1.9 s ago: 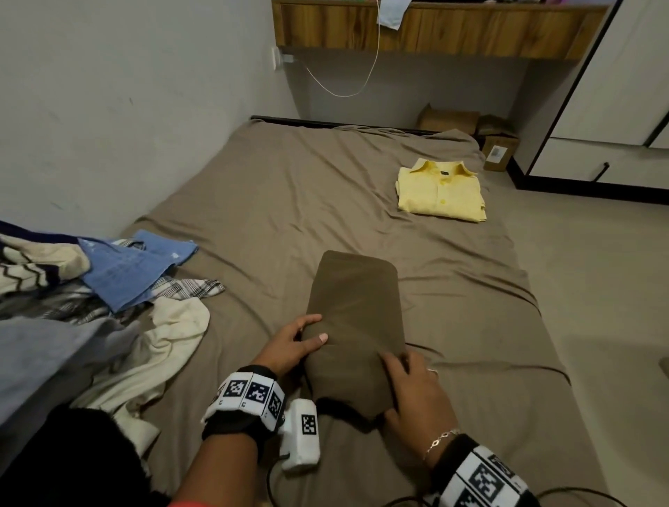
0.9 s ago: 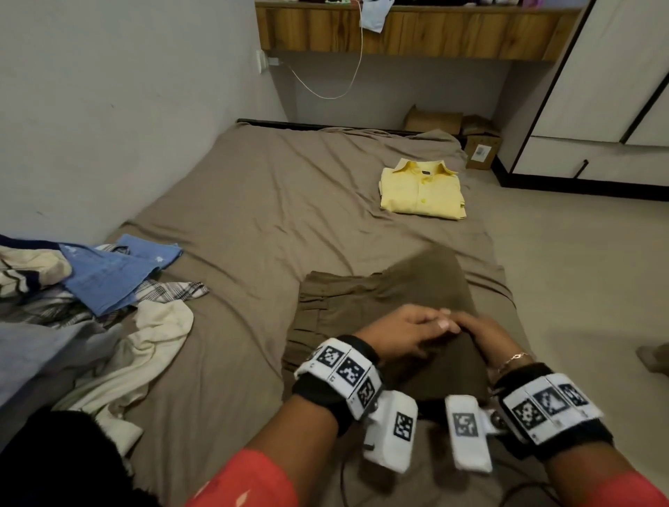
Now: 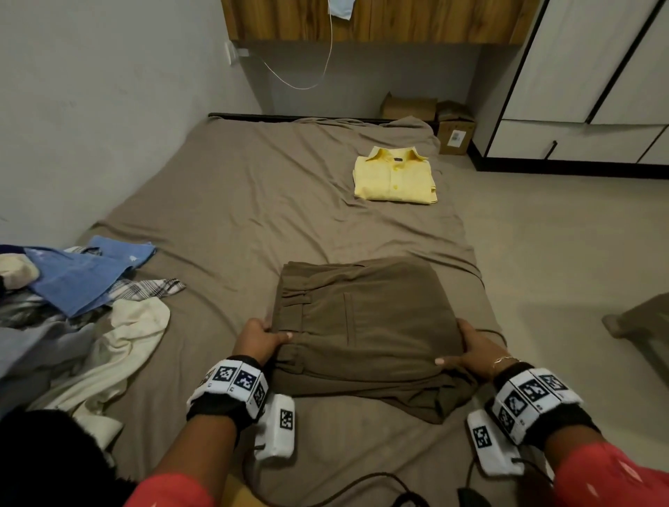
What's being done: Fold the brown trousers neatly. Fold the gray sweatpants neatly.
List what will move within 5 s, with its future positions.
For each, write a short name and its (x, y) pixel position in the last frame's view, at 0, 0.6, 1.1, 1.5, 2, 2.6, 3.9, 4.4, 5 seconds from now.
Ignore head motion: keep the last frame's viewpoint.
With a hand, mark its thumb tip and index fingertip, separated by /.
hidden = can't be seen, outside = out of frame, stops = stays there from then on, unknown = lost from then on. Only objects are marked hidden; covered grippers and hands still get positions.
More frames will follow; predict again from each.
brown trousers: (368, 332) (367, 330) (359, 340) (357, 341) (353, 341) (364, 347) (306, 153) (304, 176) (316, 169)
left hand: (294, 335)/(277, 332) (301, 329)/(285, 336) (281, 289)/(260, 294) (310, 342)/(302, 349) (334, 360)/(309, 354) (326, 364)/(289, 326) (271, 149)/(277, 130) (268, 220)/(262, 192) (226, 332)/(219, 306)
right hand: (429, 363)/(443, 320) (424, 327)/(429, 324) (390, 366)/(403, 359) (447, 293)/(445, 302) (404, 286)/(410, 296) (410, 324)/(412, 337) (335, 156)/(339, 157) (334, 184)/(346, 194) (313, 283)/(323, 274)

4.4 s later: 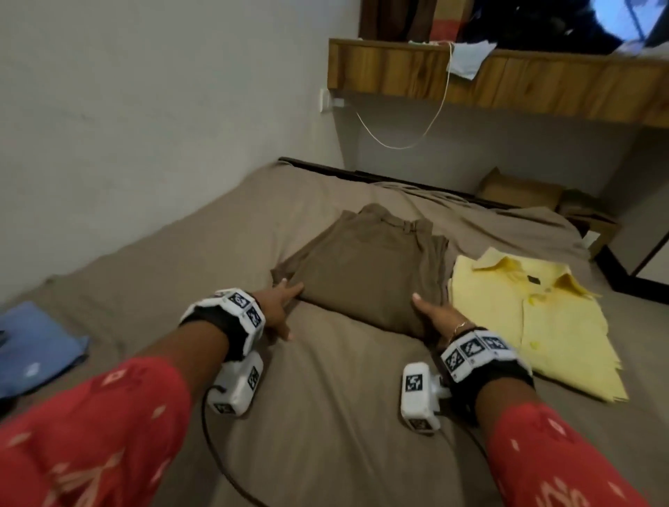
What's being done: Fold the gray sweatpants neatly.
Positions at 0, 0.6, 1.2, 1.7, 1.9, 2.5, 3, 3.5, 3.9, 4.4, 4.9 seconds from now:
brown trousers: (368, 272) (382, 279) stops
left hand: (289, 337)/(296, 283) outside unknown
right hand: (413, 298)/(426, 305) outside unknown

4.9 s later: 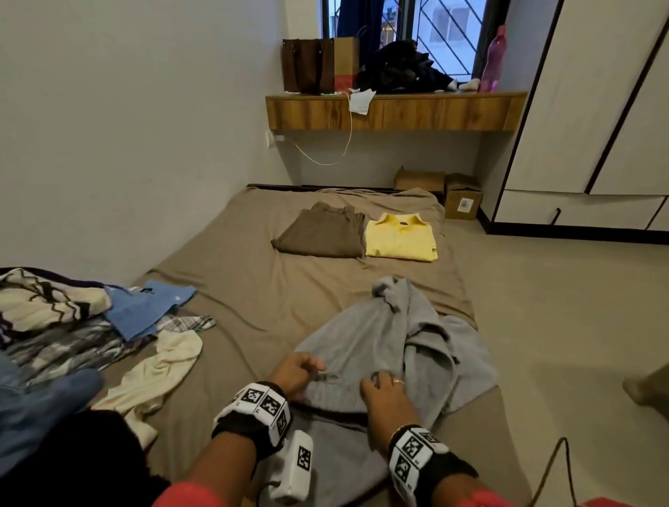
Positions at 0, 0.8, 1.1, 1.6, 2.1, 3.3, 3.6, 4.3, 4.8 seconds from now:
gray sweatpants: (387, 366) (390, 306) (404, 298) (384, 377) (379, 387) (380, 380) (377, 385) (392, 372) (413, 389)
left hand: (301, 383)/(322, 375) (243, 154)/(245, 130) (237, 153)/(267, 160) (272, 285)/(281, 285) (363, 360)/(366, 352) (362, 319)/(351, 313) (343, 296)/(334, 288) (376, 312)/(360, 318) (458, 346)/(395, 310)
right hand: (369, 415)/(363, 382) (513, 210)/(501, 207) (541, 179)/(514, 141) (506, 300)/(491, 306) (388, 353)/(385, 347) (403, 322)/(404, 310) (424, 327)/(386, 316) (414, 303)/(432, 243) (419, 282)/(422, 267)

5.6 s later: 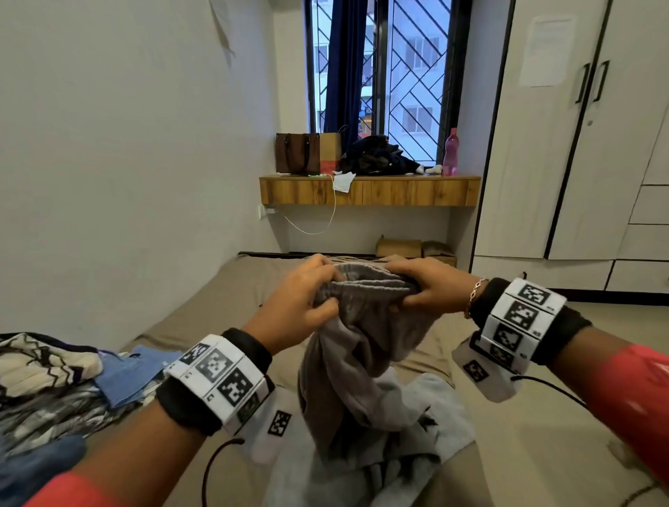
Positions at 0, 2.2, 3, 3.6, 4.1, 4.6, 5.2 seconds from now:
gray sweatpants: (366, 387) hidden hidden hidden (267, 213) (286, 384) (295, 411)

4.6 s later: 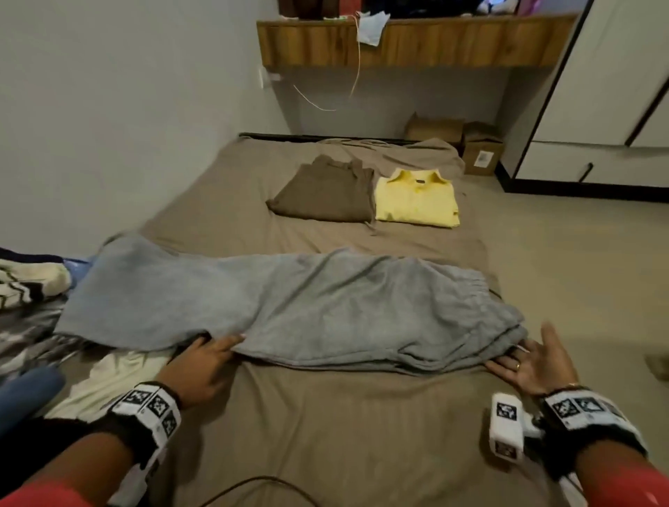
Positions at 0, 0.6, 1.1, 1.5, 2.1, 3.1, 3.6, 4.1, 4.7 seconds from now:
gray sweatpants: (298, 308) (311, 338) (312, 336) (307, 328) (309, 332) (348, 330) (328, 326) (326, 326) (303, 329)
left hand: (204, 413)/(217, 388) (253, 344)/(236, 351) (411, 394)/(414, 380) (371, 376)/(369, 358) (354, 376)/(349, 336) (122, 320)/(117, 338) (116, 257)/(102, 244) (121, 276)/(125, 256) (66, 257)/(67, 240)
right hand: (519, 315)/(487, 329) (533, 345)/(525, 347) (491, 315)/(502, 319) (509, 407)/(496, 392) (537, 358)/(534, 355) (314, 430)/(305, 352) (313, 435)/(307, 351) stops

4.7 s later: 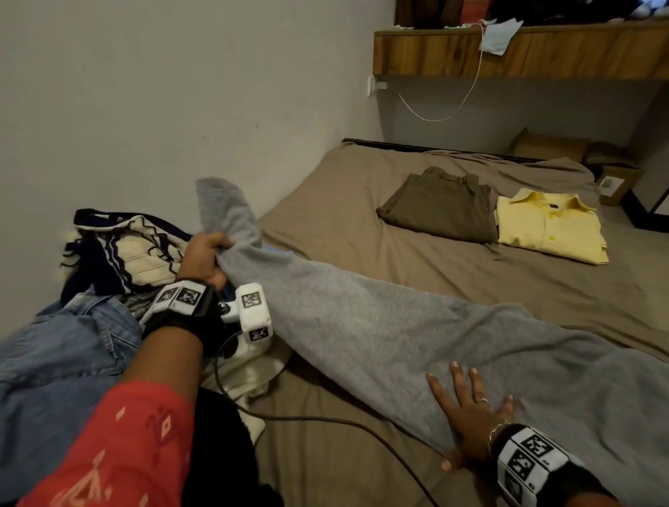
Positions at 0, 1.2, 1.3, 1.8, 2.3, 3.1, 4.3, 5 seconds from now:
gray sweatpants: (444, 355) (408, 338) (407, 339) (411, 337) (399, 334) (363, 310) (372, 317) (407, 336)
left hand: (233, 242)/(238, 227) (249, 244)/(247, 248) (249, 242)/(247, 246) (263, 245)/(245, 226) (182, 248)/(177, 250) (159, 262)/(162, 248) (165, 274)/(156, 265) (187, 253)/(172, 247)
right hand: (441, 474)/(431, 377) (423, 413)/(384, 338) (422, 411)/(385, 338) (422, 415)/(383, 337) (421, 411)/(384, 334) (178, 264)/(174, 256) (290, 312)/(303, 285) (419, 325)/(422, 318)

